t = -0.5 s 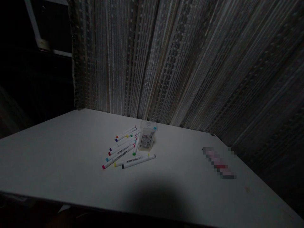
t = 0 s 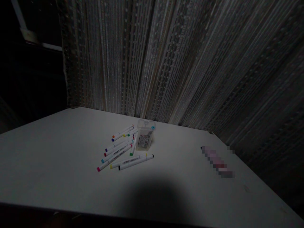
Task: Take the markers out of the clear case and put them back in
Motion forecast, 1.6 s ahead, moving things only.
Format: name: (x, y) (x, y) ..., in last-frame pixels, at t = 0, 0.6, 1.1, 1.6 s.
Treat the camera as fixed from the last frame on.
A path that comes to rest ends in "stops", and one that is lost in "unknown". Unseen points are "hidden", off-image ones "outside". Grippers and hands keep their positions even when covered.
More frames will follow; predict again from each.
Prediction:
clear plastic marker case: (145, 136) (145, 136) (144, 136) (138, 133)

